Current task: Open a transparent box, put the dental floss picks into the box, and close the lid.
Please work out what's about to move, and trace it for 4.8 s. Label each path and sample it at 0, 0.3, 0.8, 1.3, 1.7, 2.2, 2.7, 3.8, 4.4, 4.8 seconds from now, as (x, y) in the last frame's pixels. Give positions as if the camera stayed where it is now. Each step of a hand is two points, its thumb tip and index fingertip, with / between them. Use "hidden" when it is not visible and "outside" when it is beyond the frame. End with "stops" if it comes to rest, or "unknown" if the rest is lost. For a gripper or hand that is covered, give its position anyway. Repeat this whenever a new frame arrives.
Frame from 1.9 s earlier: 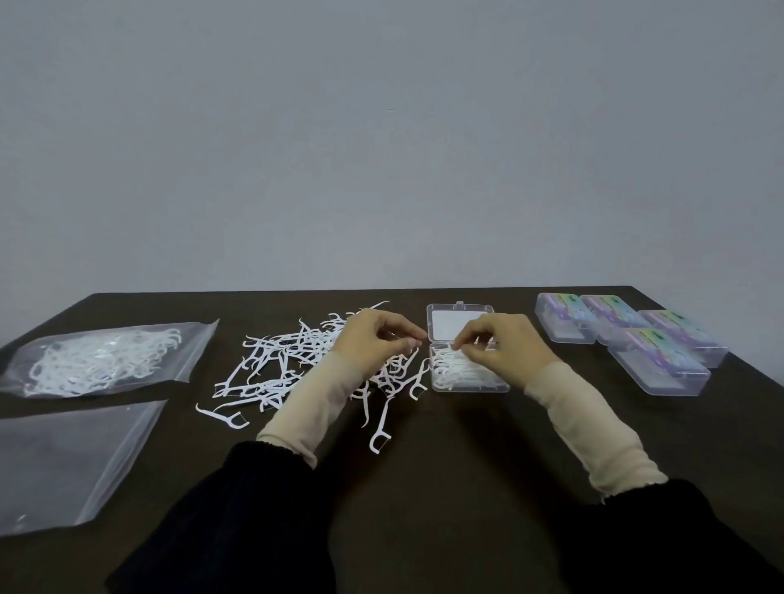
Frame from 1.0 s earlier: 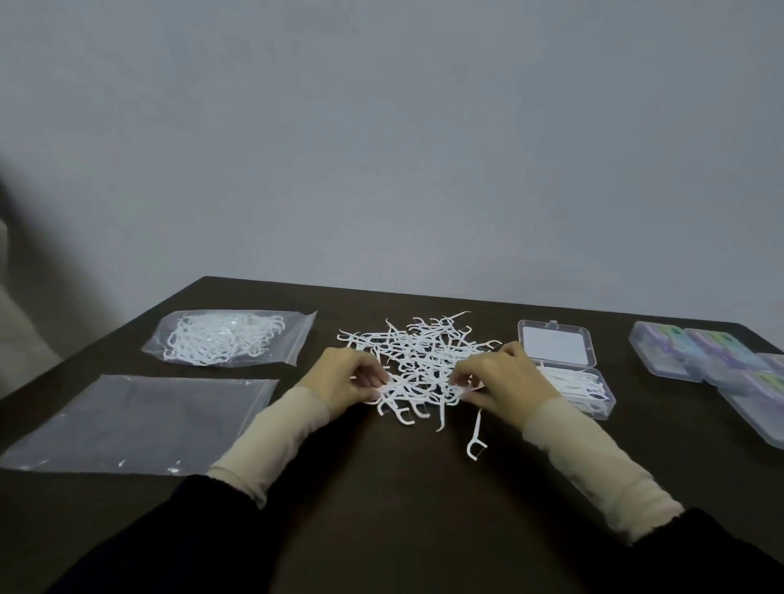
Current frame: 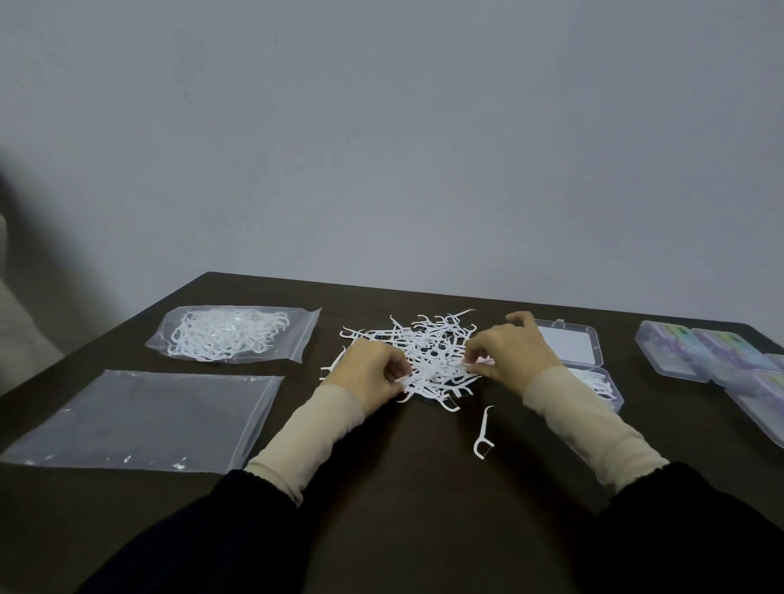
small bunch of white floss picks: hidden hidden (404, 365) (446, 326) (527, 327) (579, 380) (580, 384) hidden hidden hidden
small bunch of white floss picks: hidden hidden (478, 348) (570, 337) (578, 372) hidden hidden hidden hidden hidden
left hand: (402, 379)/(409, 368) (395, 373)/(406, 366) (397, 362)/(405, 357) (441, 329)/(445, 321) (514, 330)/(522, 324) (568, 369)/(576, 363) (567, 377)/(573, 376) (521, 368)/(542, 370) (363, 384)/(372, 370) (401, 379)/(407, 364)
right hand: (462, 356)/(463, 350) (464, 362)/(462, 355) (477, 347)/(478, 342) (572, 354)/(569, 336) (579, 372)/(567, 353) (614, 359)/(597, 356) (599, 379)/(594, 374) (565, 377)/(561, 375) (474, 408)/(472, 401) (469, 382)/(453, 341)

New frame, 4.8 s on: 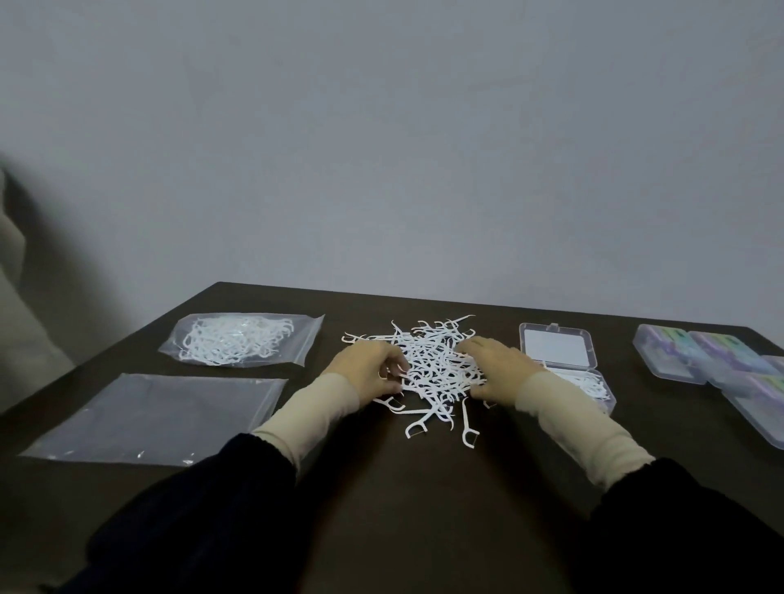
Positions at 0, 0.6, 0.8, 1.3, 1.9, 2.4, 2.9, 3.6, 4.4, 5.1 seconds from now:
small bunch of white floss picks: hidden hidden (419, 376) (417, 320) (497, 317) (544, 331) (571, 353) (569, 370) (514, 345) (520, 329)
small bunch of white floss picks: hidden hidden (468, 359) (483, 327) (581, 341) (586, 373) hidden hidden hidden hidden
left hand: (399, 382)/(406, 367) (418, 377)/(420, 364) (407, 369)/(415, 368) (409, 329)/(414, 326) (497, 329)/(497, 319) (542, 346)/(545, 333) (563, 357)/(573, 350) (553, 369)/(562, 353) (509, 338)/(518, 331) (507, 331)/(509, 319)
right hand: (465, 384)/(450, 345) (458, 366)/(453, 357) (462, 360)/(460, 356) (481, 339)/(481, 329) (581, 347)/(575, 333) (589, 375)/(571, 345) (596, 380)/(589, 353) (591, 368)/(587, 360) (609, 369)/(605, 361) (582, 367)/(575, 359)

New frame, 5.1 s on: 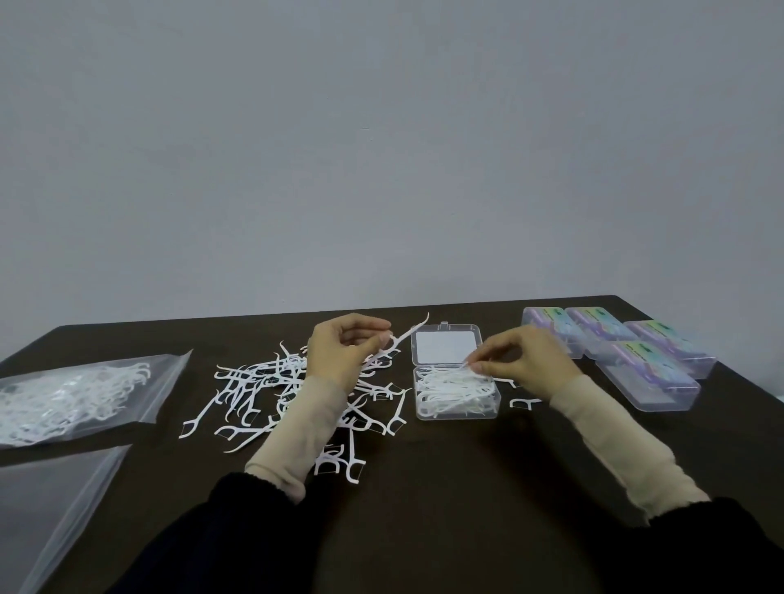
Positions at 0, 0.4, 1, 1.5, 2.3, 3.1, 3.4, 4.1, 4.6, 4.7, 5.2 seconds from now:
small bunch of white floss picks: (403, 336) (450, 371) hidden hidden hidden hidden hidden hidden hidden hidden hidden
white floss pick: (527, 403) (527, 403) (525, 401) (483, 365) hidden hidden hidden hidden hidden hidden hidden
left hand: (391, 339)/(390, 326) (445, 357)/(453, 351) (443, 356)/(453, 354) (421, 352)/(440, 340) (413, 393)/(419, 370) (400, 344)/(409, 328) (412, 345)/(405, 333) (420, 349)/(429, 344) (430, 381)/(433, 342) (429, 381)/(431, 340) (435, 383)/(441, 343)
right hand: (469, 365)/(461, 358) (512, 362)/(496, 362) (538, 398)/(541, 400) (480, 359)/(482, 357) (522, 367)/(524, 357) (497, 339)/(494, 338) (486, 364)/(471, 348) (481, 371)/(470, 339) (484, 368)/(467, 338) (485, 370)/(466, 338) (477, 361)/(460, 343)

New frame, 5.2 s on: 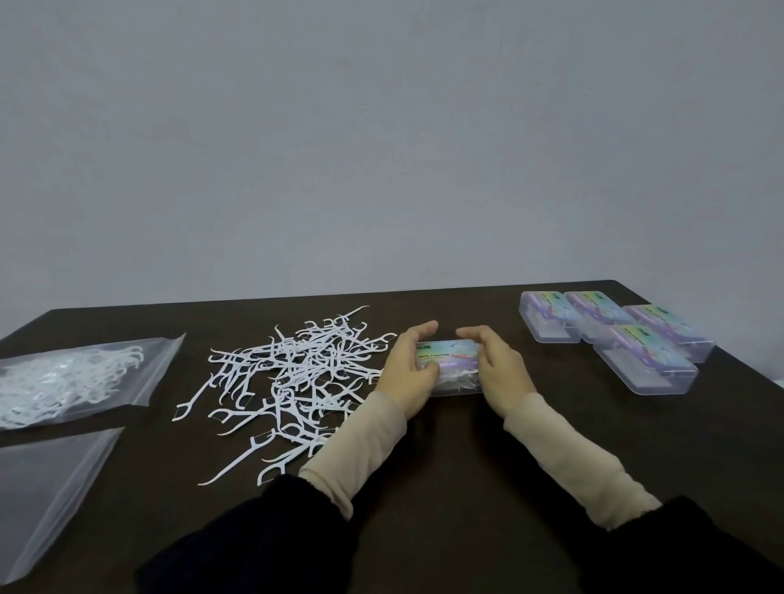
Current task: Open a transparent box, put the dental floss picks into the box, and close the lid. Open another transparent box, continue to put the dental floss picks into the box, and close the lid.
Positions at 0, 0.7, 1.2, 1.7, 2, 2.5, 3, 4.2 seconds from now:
transparent plastic box with colorful label: (448, 366) (449, 357) (448, 351) (449, 351) (451, 353) (454, 347) (451, 309) (454, 283)
left hand: (431, 367)/(438, 327) (436, 372)/(400, 331) (428, 356)/(415, 325) (429, 360)/(425, 335) (432, 360)/(429, 337) (429, 361)/(434, 327) (455, 332)/(437, 293) (460, 315)/(457, 271)
right hand: (473, 344)/(457, 327) (451, 366)/(454, 327) (454, 364)/(474, 330) (456, 364)/(461, 331) (466, 363)/(463, 329) (466, 356)/(466, 328) (468, 334)/(466, 293) (492, 322)/(522, 288)

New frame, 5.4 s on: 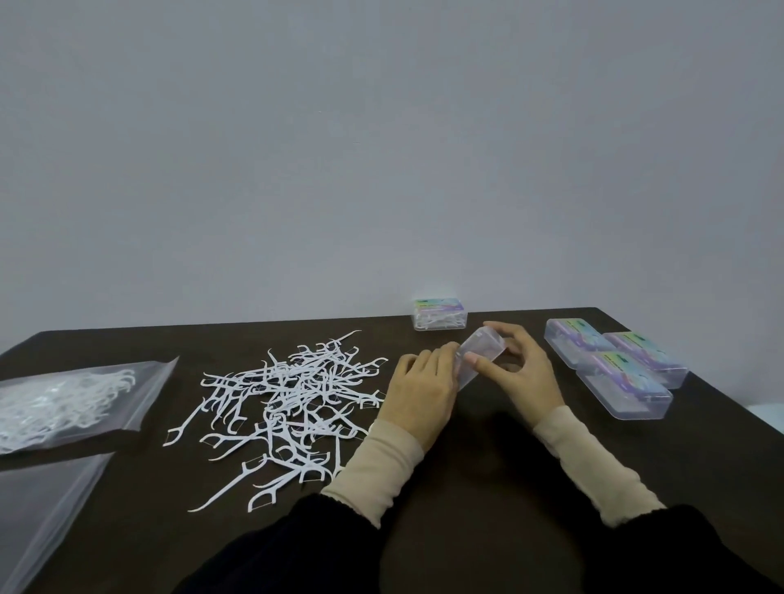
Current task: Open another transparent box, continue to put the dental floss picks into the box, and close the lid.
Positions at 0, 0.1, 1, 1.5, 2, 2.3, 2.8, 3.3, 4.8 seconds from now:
transparent plastic box with colorful label: (477, 354) (475, 353) (464, 359) (452, 370) stops
left hand: (453, 369)/(455, 349) (452, 369)/(452, 346) (431, 377)/(436, 334) (419, 358)/(412, 321) (426, 358)/(414, 342) (411, 362)/(411, 336) (284, 374)/(293, 360) (253, 394)/(260, 358) (259, 385)/(268, 370)
right hand: (463, 356)/(484, 321) (462, 355)/(482, 323) (457, 358)/(477, 320) (449, 382)/(459, 361) (468, 371)/(465, 354) (447, 373)/(438, 359) (357, 382)/(342, 362) (324, 364)/(304, 341) (338, 341)/(340, 337)

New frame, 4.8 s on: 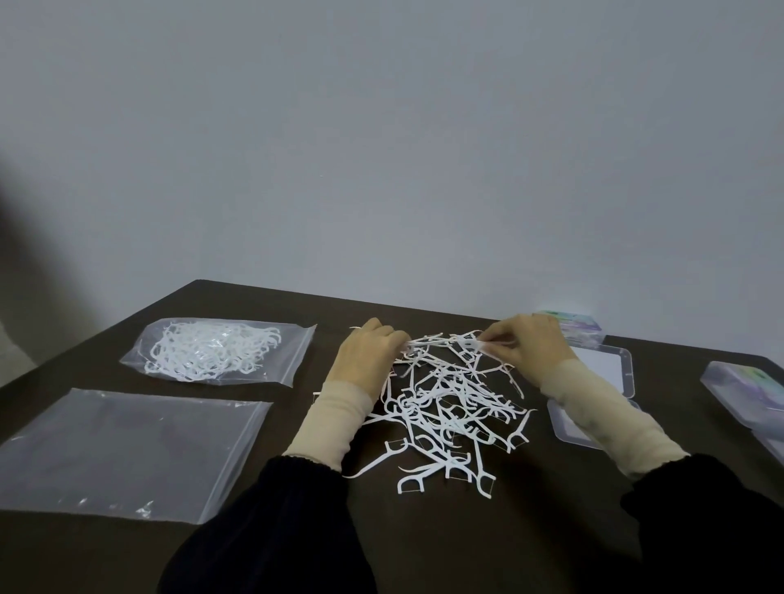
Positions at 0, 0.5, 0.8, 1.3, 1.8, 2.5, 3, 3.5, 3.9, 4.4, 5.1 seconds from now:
small bunch of white floss picks: (407, 348) (409, 305) (434, 302) (493, 320) (552, 342) (627, 364) (594, 413) (597, 371) (581, 341) (592, 372) (594, 402)
small bunch of white floss picks: (475, 344) (503, 330) (546, 331) (598, 363) (589, 417) (595, 428) stops
white floss pick: hidden hidden hidden hidden (671, 460) (684, 468) (666, 444) (667, 411) (636, 379) hidden hidden
left hand: (389, 367)/(401, 355) (405, 318)/(408, 316) (429, 322)/(431, 316) (484, 340)/(487, 337) (542, 359)/(546, 356) (612, 365)/(611, 369) (588, 385)/(580, 388) (582, 362)/(585, 362) (561, 345)/(570, 343) (576, 363)/(578, 365) (592, 398)/(569, 387)
right hand: (475, 340)/(474, 336) (508, 335)/(504, 329) (554, 342)/(552, 326) (609, 371)/(603, 354) (606, 405)/(586, 394) (661, 453)/(686, 440) (675, 438)/(673, 426) (682, 417)/(682, 416) (624, 374)/(618, 376) (600, 384)/(590, 373) (606, 388)/(613, 390)

